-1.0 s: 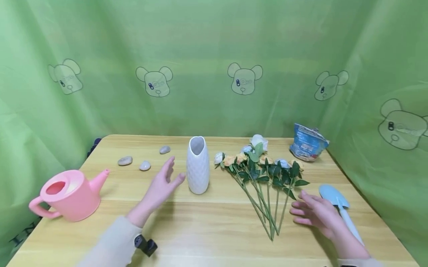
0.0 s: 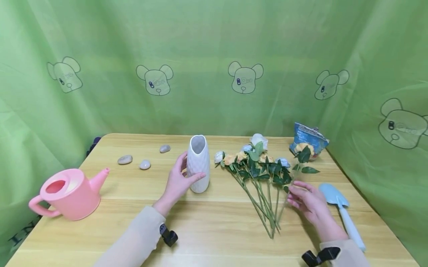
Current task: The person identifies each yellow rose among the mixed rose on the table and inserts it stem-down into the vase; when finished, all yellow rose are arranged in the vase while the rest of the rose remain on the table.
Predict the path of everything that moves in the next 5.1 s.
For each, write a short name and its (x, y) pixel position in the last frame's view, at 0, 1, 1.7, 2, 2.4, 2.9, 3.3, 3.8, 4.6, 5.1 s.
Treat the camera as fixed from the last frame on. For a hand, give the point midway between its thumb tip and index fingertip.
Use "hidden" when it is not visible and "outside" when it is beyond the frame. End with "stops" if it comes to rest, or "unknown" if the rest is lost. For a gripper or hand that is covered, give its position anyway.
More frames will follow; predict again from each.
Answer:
yellow rose: (304, 150) (245, 51) (207, 73) (204, 97) (191, 130) stops
yellow rose: (229, 159) (229, 159) (229, 159) (229, 159) (229, 159) (229, 159) (229, 159) (229, 159) (232, 154) (239, 138)
right hand: (299, 183) (240, 113) (214, 128) (216, 139) (238, 157) (266, 168) (266, 178) (256, 180) (256, 179) (256, 168)

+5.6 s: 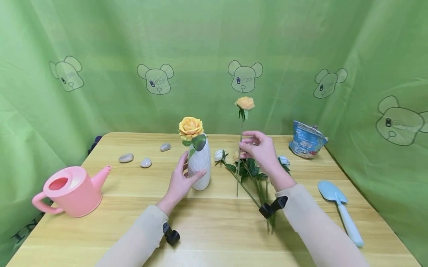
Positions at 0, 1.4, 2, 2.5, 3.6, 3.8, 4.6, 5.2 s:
yellow rose: (245, 104) (211, 63) (198, 114) stops
yellow rose: (237, 156) hidden hidden hidden (239, 155) (239, 155) (240, 155) (243, 137)
right hand: (250, 138) (217, 106) (222, 133) (241, 147) (264, 174) (264, 175) (263, 178) (264, 166)

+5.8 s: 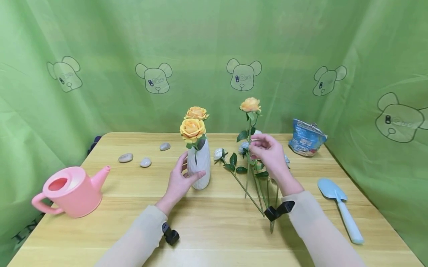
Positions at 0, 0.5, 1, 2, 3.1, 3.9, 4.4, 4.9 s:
yellow rose: (250, 105) (265, 60) (268, 47) (212, 118) stops
yellow rose: (264, 155) (264, 155) (264, 155) (264, 155) (264, 155) (265, 156) (266, 149) (276, 132)
right hand: (260, 142) (256, 105) (247, 95) (230, 148) (282, 173) (277, 182) (281, 177) (280, 167)

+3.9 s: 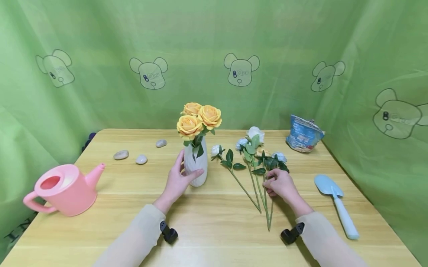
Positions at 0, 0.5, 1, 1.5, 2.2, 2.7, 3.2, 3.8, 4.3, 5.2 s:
yellow rose: (262, 154) (264, 146) (274, 130) (292, 95) (302, 65) (301, 72) (293, 68) (294, 82) (259, 97) (236, 86)
right hand: (274, 179) (278, 174) (278, 164) (277, 136) (262, 103) (258, 105) (250, 104) (249, 115) (233, 125) (222, 124)

